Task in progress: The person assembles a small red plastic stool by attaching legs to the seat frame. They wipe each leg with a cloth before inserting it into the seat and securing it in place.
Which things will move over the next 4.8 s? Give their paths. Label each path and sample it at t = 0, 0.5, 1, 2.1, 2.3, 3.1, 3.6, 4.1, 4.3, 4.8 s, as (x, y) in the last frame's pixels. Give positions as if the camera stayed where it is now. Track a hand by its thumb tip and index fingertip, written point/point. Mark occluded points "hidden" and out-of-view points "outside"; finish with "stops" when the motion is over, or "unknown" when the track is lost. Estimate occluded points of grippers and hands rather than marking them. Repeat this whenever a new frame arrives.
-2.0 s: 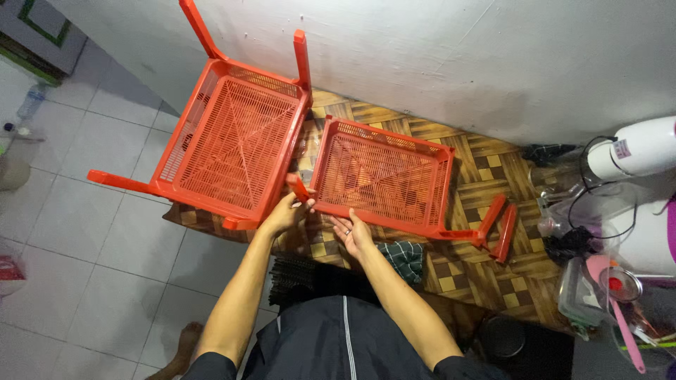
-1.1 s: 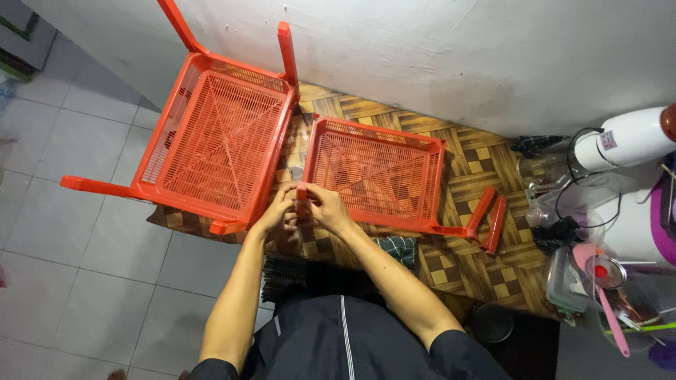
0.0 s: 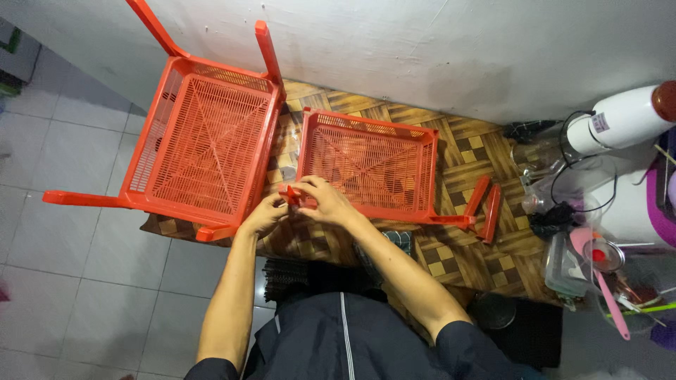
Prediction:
left hand: (293, 206)/(298, 196) (295, 207)/(299, 191) (300, 206)/(302, 194) (286, 203)/(286, 190) (285, 204)/(286, 190) (320, 243)/(322, 238) (333, 233)/(314, 201) (420, 234)/(418, 202) (449, 233)/(455, 213) (446, 234)/(450, 219)
right hand: (300, 212)/(294, 186) (320, 211)/(316, 202) (321, 213)/(317, 202) (364, 218)/(365, 212) (364, 219)/(365, 212) (366, 244)/(367, 238) (365, 242)/(392, 214) (402, 252)/(418, 240) (443, 254)/(457, 246) (483, 225)/(493, 226)

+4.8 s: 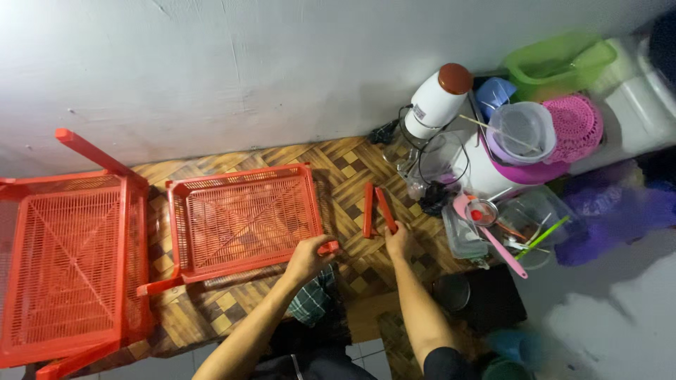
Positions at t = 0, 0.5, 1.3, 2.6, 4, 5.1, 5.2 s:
red plastic stool leg: (386, 210) (392, 213) (298, 227) (215, 210) (198, 231) (236, 267) (232, 260)
dark green checked cloth: (313, 298) (313, 298) (313, 298) (233, 246) (256, 250) (260, 224) (262, 215)
left hand: (334, 253)/(333, 237) (354, 242)/(347, 214) (291, 226)/(295, 218) (214, 216)/(213, 200) (184, 227)/(183, 225) (229, 239)/(246, 240) (219, 241)/(236, 234)
right hand: (384, 224)/(394, 220) (390, 233)/(394, 230) (304, 258)/(308, 245) (224, 243)/(227, 215) (255, 242)/(257, 220) (254, 221)/(248, 207) (258, 214)/(256, 199)

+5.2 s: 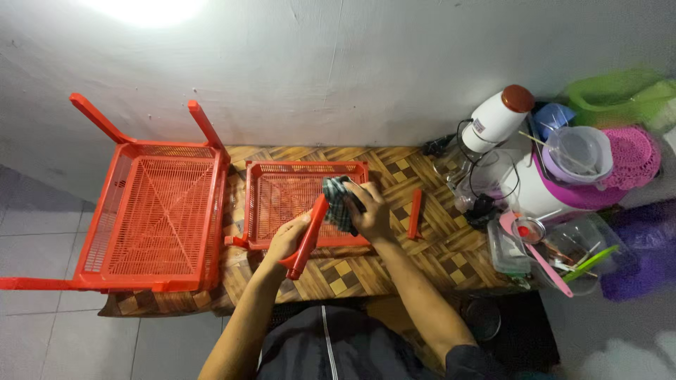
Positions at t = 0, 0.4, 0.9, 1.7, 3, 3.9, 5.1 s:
red plastic stool leg: (308, 237) (310, 234) (309, 233) (314, 247) (309, 208) (297, 205) (309, 209)
dark green checked cloth: (339, 204) (317, 241) (315, 243) (333, 237) (316, 244) (319, 253) (348, 231)
left hand: (303, 218)/(315, 215) (305, 216)/(317, 221) (305, 218)/(316, 222) (316, 229)/(326, 233) (303, 201)/(313, 194) (293, 204)/(287, 190) (297, 209)/(294, 203)
right hand: (345, 197)/(347, 184) (319, 237)/(316, 223) (321, 250)/(321, 231) (336, 235)/(335, 220) (318, 238)/(315, 225) (312, 251)/(321, 227) (362, 212)/(359, 209)

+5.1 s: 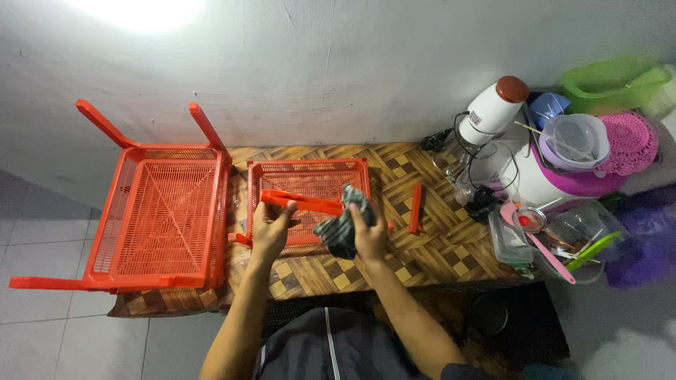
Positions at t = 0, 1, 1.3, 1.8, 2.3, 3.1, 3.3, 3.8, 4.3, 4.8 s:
red plastic stool leg: (304, 203) (300, 199) (305, 199) (301, 201) (291, 195) (297, 198) (297, 194) (283, 154) (271, 64) (258, 54)
dark green checked cloth: (343, 224) (341, 197) (311, 211) (332, 205) (353, 195) (339, 201) (309, 208) (315, 173) (312, 100) (295, 96)
left hand: (292, 203)/(289, 198) (286, 201)/(284, 203) (290, 202)/(289, 202) (290, 203)/(289, 202) (283, 202)/(279, 200) (285, 207)/(282, 202) (291, 202)/(288, 196) (280, 160)/(274, 154) (266, 64)/(262, 56) (260, 57)/(255, 48)
right hand: (356, 205)/(355, 202) (347, 198)/(346, 186) (313, 217)/(313, 205) (339, 204)/(335, 190) (358, 184)/(359, 174) (345, 189)/(340, 177) (311, 205)/(305, 188) (312, 157)/(312, 142) (299, 70)/(300, 59) (287, 71)/(288, 58)

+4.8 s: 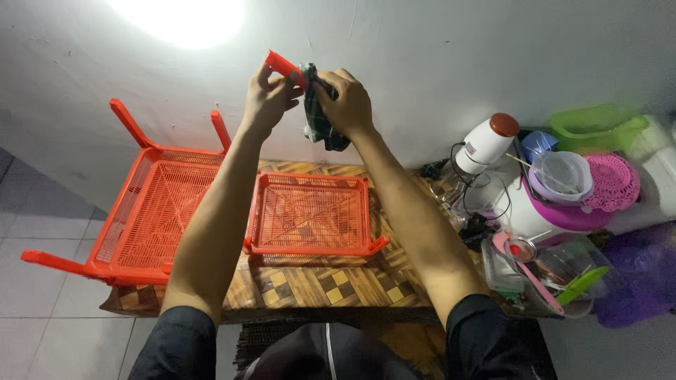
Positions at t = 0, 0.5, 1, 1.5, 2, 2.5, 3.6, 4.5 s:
red plastic stool leg: (294, 72) (298, 79) (312, 110) (293, 115) (297, 121) (304, 150) (305, 182) hidden
dark green checked cloth: (321, 110) (315, 114) (322, 103) (330, 115) (329, 126) (336, 159) (338, 195) (322, 208)
left hand: (295, 74)/(291, 67) (303, 82)/(301, 72) (312, 116)/(311, 96) (309, 118)/(304, 102) (310, 123)/(304, 111) (320, 150)/(311, 141) (313, 187)/(311, 176) (310, 197)/(311, 194)
right hand: (318, 87)/(318, 78) (318, 86)/(319, 74) (326, 91)/(327, 76) (336, 101)/(335, 89) (325, 112)/(328, 98) (329, 151)/(327, 137) (334, 187)/(332, 170) (315, 199)/(315, 189)

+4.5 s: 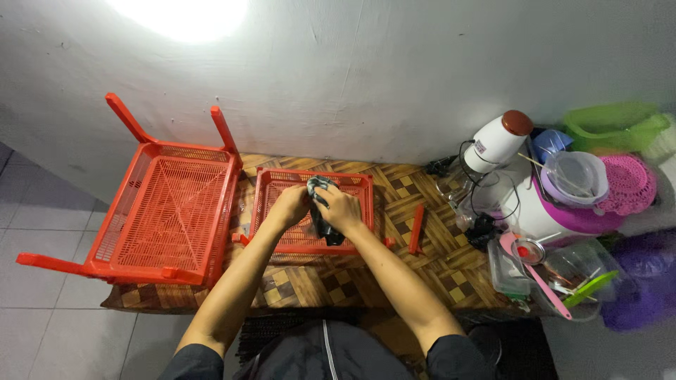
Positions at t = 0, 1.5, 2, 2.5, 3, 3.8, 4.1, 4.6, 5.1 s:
red plastic stool leg: hidden (296, 192) (293, 190) (297, 190) (300, 191) (296, 194) (303, 191) (296, 188) (279, 182)
dark green checked cloth: (324, 211) (323, 195) (315, 196) (315, 199) (325, 197) (324, 199) (346, 195) (328, 200) (312, 218)
left hand: (312, 200)/(312, 196) (293, 198)/(290, 172) (294, 196)/(287, 173) (297, 198)/(291, 170) (295, 203)/(289, 172) (299, 202)/(297, 178) (295, 204)/(292, 178) (295, 191)/(277, 164) (272, 181)/(279, 179)
right hand: (316, 202)/(317, 191) (319, 191)/(317, 174) (307, 192)/(304, 176) (309, 195)/(308, 181) (320, 194)/(320, 177) (319, 197)/(314, 179) (337, 186)/(337, 174) (320, 196)/(320, 180) (317, 195)/(314, 187)

